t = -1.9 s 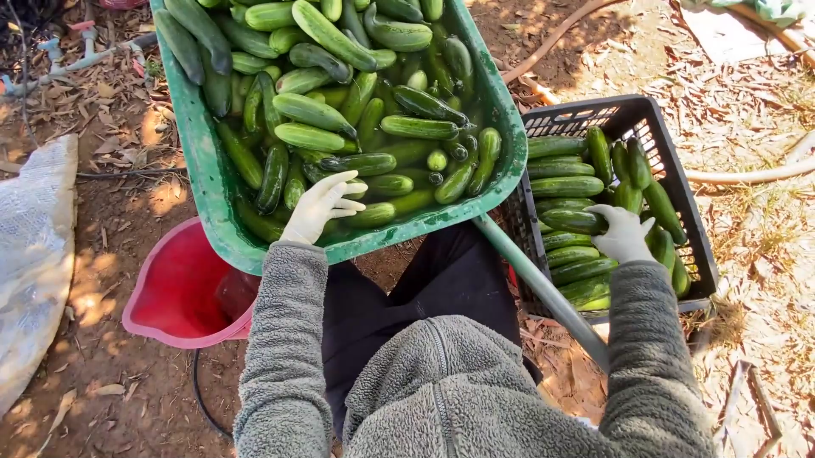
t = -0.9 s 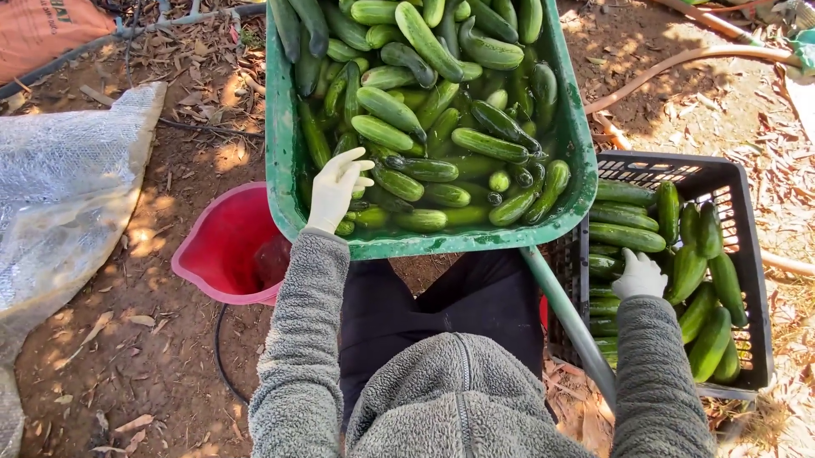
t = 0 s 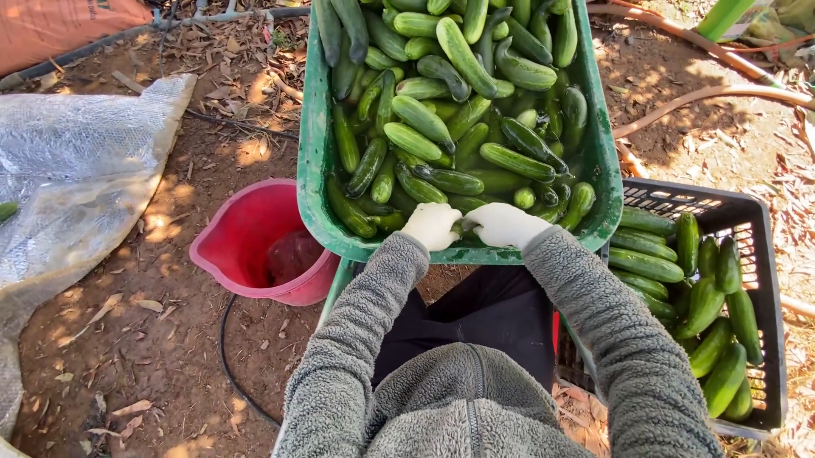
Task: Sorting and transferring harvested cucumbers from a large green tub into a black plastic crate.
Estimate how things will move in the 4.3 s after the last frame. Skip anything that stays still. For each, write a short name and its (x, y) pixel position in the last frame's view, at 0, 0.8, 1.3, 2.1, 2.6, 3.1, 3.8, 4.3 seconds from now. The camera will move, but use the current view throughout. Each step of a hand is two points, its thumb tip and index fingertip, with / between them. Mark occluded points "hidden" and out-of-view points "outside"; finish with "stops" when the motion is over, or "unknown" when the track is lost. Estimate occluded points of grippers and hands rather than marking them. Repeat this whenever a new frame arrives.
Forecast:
slender green cucumber: (467, 225) (473, 221) (506, 182) (469, 218) stops
left hand: (458, 236)/(454, 226) (431, 236)/(429, 223) (453, 225)/(453, 199) (453, 233)/(453, 209) (454, 223)/(451, 202) (457, 222)/(449, 202) (460, 220)/(449, 206) (458, 219)/(455, 203)
right hand: (475, 226)/(466, 230) (476, 229)/(462, 215) (525, 167)/(530, 130) (474, 220)/(494, 208) (476, 202)/(493, 217) (467, 227)/(483, 211) (472, 224)/(487, 210) (480, 201)/(490, 210)

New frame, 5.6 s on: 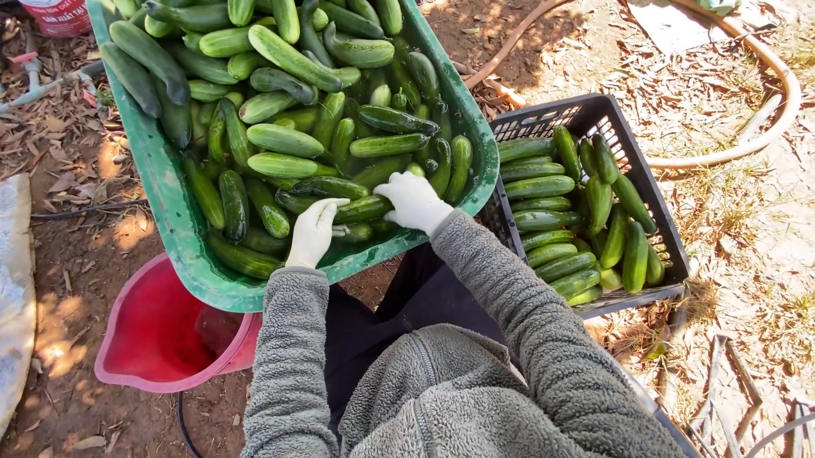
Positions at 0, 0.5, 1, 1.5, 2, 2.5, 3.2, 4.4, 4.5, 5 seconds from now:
slender green cucumber: (363, 209) (535, 177) (527, 179) stops
plump pale green cucumber: (285, 140) (285, 140) (285, 140) (285, 140) (285, 140) (285, 140) (285, 140) (274, 148) (269, 147) (268, 153)
left hand: (334, 203)/(344, 198) (340, 207)/(345, 201) (345, 207)/(349, 202) (344, 207)/(347, 204) (336, 210)/(344, 202) (299, 199)/(299, 182) (261, 212)/(272, 207) (278, 250)/(250, 245) (277, 252)/(254, 249) (250, 259)/(252, 254)
right hand: (385, 219)/(377, 192) (541, 200)/(544, 167) (565, 248)/(557, 226) (557, 249)/(557, 223) (472, 181)/(460, 158) (359, 237)/(349, 219) (401, 218)/(390, 205) (305, 178)/(297, 134) (292, 175)/(288, 122) (291, 188)/(299, 137)

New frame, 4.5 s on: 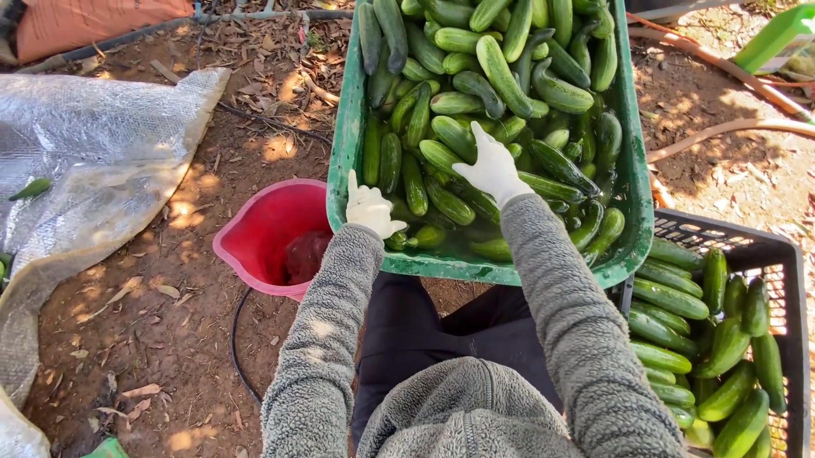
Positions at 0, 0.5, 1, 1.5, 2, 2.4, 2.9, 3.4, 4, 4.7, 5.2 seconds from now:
plump pale green cucumber: (455, 137) (454, 143) (488, 194) (516, 229) stops
striped green cucumber: hidden (393, 237) (407, 238) (417, 241) (429, 204) (433, 194) (433, 197) (425, 195) (423, 191) (426, 197) (420, 187)
long dark green cucumber: hidden hidden hidden hidden hidden hidden hidden hidden hidden (577, 220) (601, 193)
left hand: (405, 224)/(386, 212) (381, 219)/(381, 216) (389, 243)/(394, 226) (416, 243)/(413, 230) (429, 203)/(430, 197) (439, 213)/(436, 192) (431, 222)/(426, 193) (424, 217)/(420, 191) (415, 202)/(411, 187) (420, 219)/(418, 189) (401, 193)/(400, 174)
right hand: (454, 169)/(474, 124) (446, 179)/(473, 140) (496, 218)/(502, 185) (526, 236)/(525, 214) (556, 201)/(560, 180) (566, 196)/(583, 172) (539, 201)/(569, 174) (515, 213)/(533, 200) (562, 192)/(565, 180) (584, 184)/(602, 178) (619, 178)/(629, 169)

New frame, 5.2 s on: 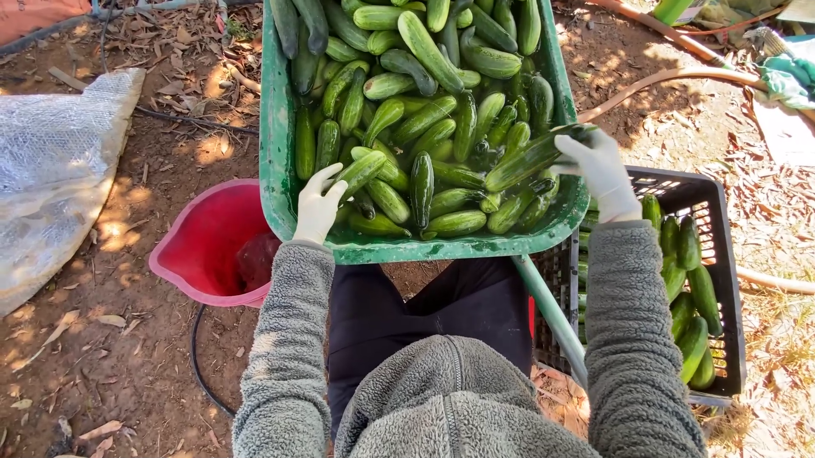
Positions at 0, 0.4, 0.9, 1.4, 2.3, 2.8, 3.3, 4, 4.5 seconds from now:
striped green cucumber: (358, 173) (357, 174) (361, 167) (345, 190) stops
long dark green cucumber: (537, 156) (483, 149) (468, 160) (469, 166) (447, 199) (442, 200) (444, 191) (463, 167) (458, 164)
left hand: (343, 182)/(338, 163) (339, 185)/(329, 161) (361, 177)/(351, 145) (423, 187)/(421, 159) (420, 189)/(430, 181) (428, 204)/(426, 182) (405, 190)/(409, 174) stops
right hand: (552, 139)/(561, 130) (504, 146)/(515, 135) (487, 174)/(498, 157) (503, 169)/(497, 162) (494, 180)/(482, 166) (491, 185)/(479, 183) (473, 195)/(484, 179) (489, 179)/(490, 156) (489, 162)/(489, 162)

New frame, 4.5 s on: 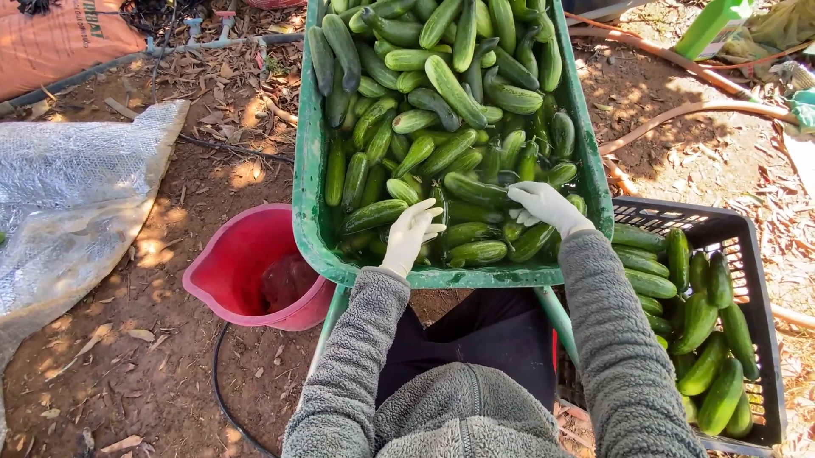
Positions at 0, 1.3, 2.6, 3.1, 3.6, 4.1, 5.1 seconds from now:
long dark green cucumber: (479, 192) (450, 224) (472, 208) (424, 170) (409, 181) stops
thick green cucumber: hidden hidden hidden hidden (476, 204) (502, 190) (500, 212)
left hand: (429, 215)/(432, 199) (430, 207)/(439, 210) (468, 229)/(470, 190) (430, 194)/(404, 184) (412, 201)/(393, 198) (411, 202)/(397, 193) (409, 203)/(398, 191)
right hand: (509, 191)/(509, 191) (460, 238)/(444, 204) (467, 217)/(466, 197) (495, 185)/(501, 170) (483, 217)/(493, 199) (519, 199)/(521, 193) (517, 221)/(519, 205)

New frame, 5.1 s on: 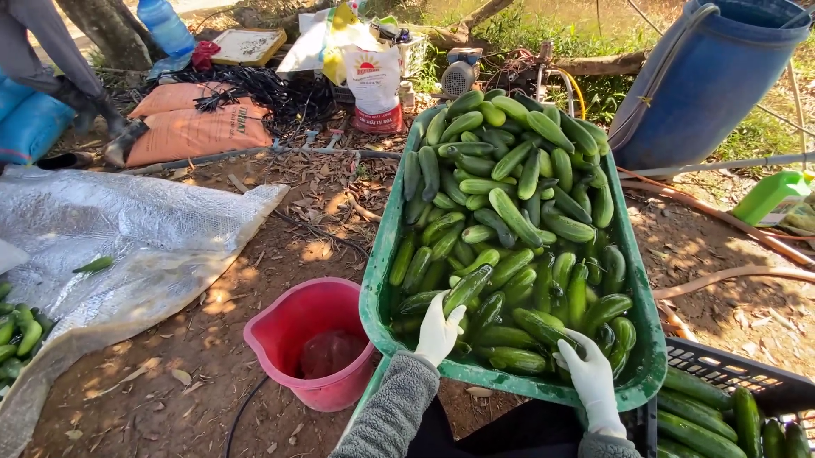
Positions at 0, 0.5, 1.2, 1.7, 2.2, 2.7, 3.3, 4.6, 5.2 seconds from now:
long dark green cucumber: (466, 290) (467, 290) (468, 291) (518, 300) (521, 303) (519, 306) (545, 314) outside outside
thick green cucumber: (545, 331) (544, 330) (547, 324) (555, 310) hidden hidden hidden hidden hidden
left hand: (461, 305)/(452, 292) (460, 304)/(452, 293) (462, 305)/(451, 287) (506, 302)/(507, 287) (515, 313)/(503, 301) (522, 329)/(500, 294) (534, 330)/(536, 294) (520, 355)/(521, 330) (512, 345)/(525, 324)
right hand: (560, 342)/(564, 329) (556, 349)/(562, 328) (572, 336)/(574, 322) (578, 304)/(585, 312) (551, 310)/(554, 287) (535, 313)/(526, 279) (559, 328)/(551, 295) outside outside

